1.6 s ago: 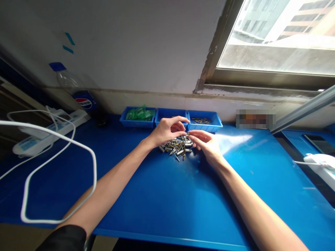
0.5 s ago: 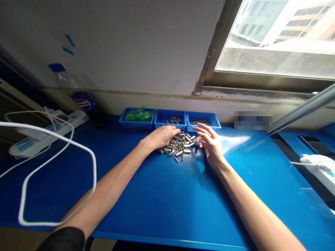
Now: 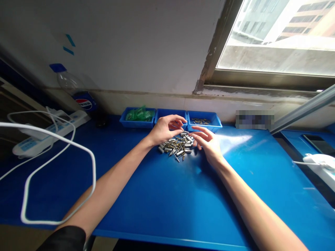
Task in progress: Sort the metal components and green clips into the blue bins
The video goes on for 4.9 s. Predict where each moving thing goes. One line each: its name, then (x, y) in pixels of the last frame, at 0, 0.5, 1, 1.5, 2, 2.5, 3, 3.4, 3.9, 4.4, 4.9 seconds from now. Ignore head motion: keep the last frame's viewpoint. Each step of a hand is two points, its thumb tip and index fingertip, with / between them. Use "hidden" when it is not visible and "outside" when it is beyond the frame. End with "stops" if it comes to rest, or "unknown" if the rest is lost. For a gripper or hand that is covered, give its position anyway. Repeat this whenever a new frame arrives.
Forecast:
small metal pin: (184, 130) (190, 133) hidden hidden hidden hidden hidden hidden hidden hidden hidden
small metal pin: hidden hidden hidden hidden hidden hidden hidden hidden (188, 134) (196, 124) hidden
left hand: (184, 132)/(186, 123) (185, 133)/(185, 131) (181, 137)/(182, 139) (179, 137)/(179, 138) (179, 135)/(178, 137) (174, 135)/(178, 137) (172, 136)/(173, 138) (180, 132)/(184, 132) (182, 137)/(184, 134) (179, 139)/(183, 140) (180, 134)/(185, 133)
right hand: (192, 135)/(192, 128) (192, 134)/(191, 132) (198, 132)/(198, 125) (198, 132)/(197, 127) (194, 134)/(194, 129) (195, 133)/(195, 126) (196, 132)/(199, 122) (195, 133)/(195, 126) (190, 136)/(189, 134) (197, 131)/(199, 123) (196, 133)/(196, 128)

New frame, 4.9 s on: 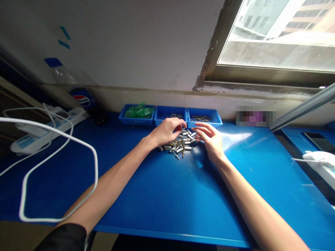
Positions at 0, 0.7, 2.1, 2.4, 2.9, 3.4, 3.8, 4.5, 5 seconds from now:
left hand: (180, 131)/(185, 130) (186, 131)/(186, 127) (187, 131)/(188, 126) (187, 131)/(187, 127) (180, 136)/(185, 136) (180, 134)/(186, 134) (179, 135)/(185, 135) (187, 131)/(188, 125) (183, 133)/(185, 129)
right hand: (196, 130)/(196, 125) (190, 133)/(189, 130) (191, 132)/(191, 127) (192, 133)/(191, 129) (198, 128)/(199, 120) (198, 129)/(197, 123) (197, 129)/(196, 124) (194, 130)/(193, 126) (192, 131)/(191, 130)

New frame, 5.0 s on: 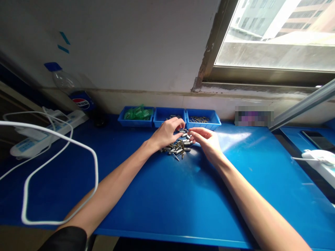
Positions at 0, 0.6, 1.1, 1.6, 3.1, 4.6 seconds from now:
left hand: (182, 134)/(184, 130) (180, 134)/(185, 134) (184, 129)/(187, 124) (183, 133)/(186, 127) (174, 135)/(184, 131) (181, 127)/(182, 121)
right hand: (190, 132)/(189, 130) (196, 129)/(195, 124) (193, 130)/(191, 127) (191, 132)/(190, 130) (194, 131)/(194, 125) (192, 132)/(192, 128)

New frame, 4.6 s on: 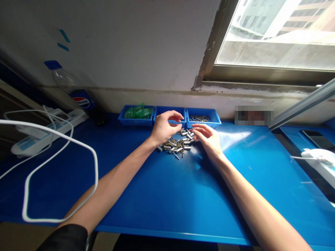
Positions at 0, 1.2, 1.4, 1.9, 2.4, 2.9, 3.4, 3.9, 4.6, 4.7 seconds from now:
small metal pin: (182, 125) (195, 123) (193, 120) hidden hidden hidden hidden hidden hidden hidden
small metal pin: hidden hidden hidden hidden (184, 131) (192, 120) hidden hidden hidden hidden
left hand: (182, 126)/(183, 120) (179, 133)/(182, 133) (178, 132)/(181, 133) (179, 131)/(183, 132) (180, 132)/(186, 129) (171, 133)/(176, 131) (171, 135)/(181, 132) (175, 131)/(181, 128) (189, 131)/(185, 125) (187, 130)/(184, 127)
right hand: (192, 131)/(192, 127) (198, 126)/(199, 122) (197, 126)/(198, 121) (196, 128)/(195, 126) (188, 134)/(186, 132) (193, 130)/(194, 121) (193, 130)/(191, 125) (192, 130)/(191, 127) stops

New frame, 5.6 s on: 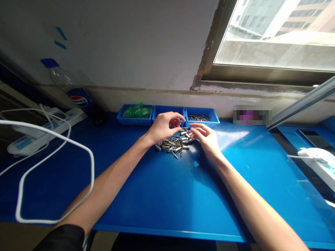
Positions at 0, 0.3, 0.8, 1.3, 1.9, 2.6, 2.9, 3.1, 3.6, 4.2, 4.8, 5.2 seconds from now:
small metal pin: hidden hidden hidden hidden hidden hidden hidden hidden (183, 127) (192, 119) hidden hidden
left hand: (181, 129)/(185, 122) (183, 130)/(185, 123) (174, 136)/(178, 136) (172, 134)/(173, 137) (182, 132)/(183, 129) (173, 137)/(178, 136) (171, 136)/(177, 135) (170, 136)/(178, 133) (184, 129)/(182, 125) (173, 139)/(177, 137) (174, 129)/(181, 131) (183, 127)/(183, 124)
right hand: (191, 129)/(190, 125) (188, 132)/(187, 129) (192, 128)/(195, 119) (193, 129)/(192, 123) (186, 134)/(186, 130) (192, 128)/(192, 122) (192, 129)/(192, 124) (192, 129)/(191, 124) (189, 130)/(188, 125) (193, 128)/(195, 119) (193, 129)/(192, 122) (188, 131)/(187, 126)

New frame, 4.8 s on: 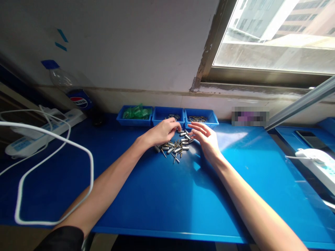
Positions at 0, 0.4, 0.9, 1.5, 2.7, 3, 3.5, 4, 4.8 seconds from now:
left hand: (174, 131)/(181, 132) (182, 128)/(182, 125) (180, 133)/(180, 131) (173, 137)/(179, 136) (185, 132)/(183, 128) (180, 134)/(181, 130) (175, 143)/(180, 143) (173, 139)/(178, 140) (186, 134)/(183, 132)
right hand: (193, 130)/(192, 124) (188, 132)/(187, 127) (189, 131)/(188, 128) (191, 130)/(191, 122) (188, 132)/(187, 128) (192, 130)/(190, 124) (192, 130)/(191, 124) (192, 131)/(190, 126) (186, 134)/(186, 132)

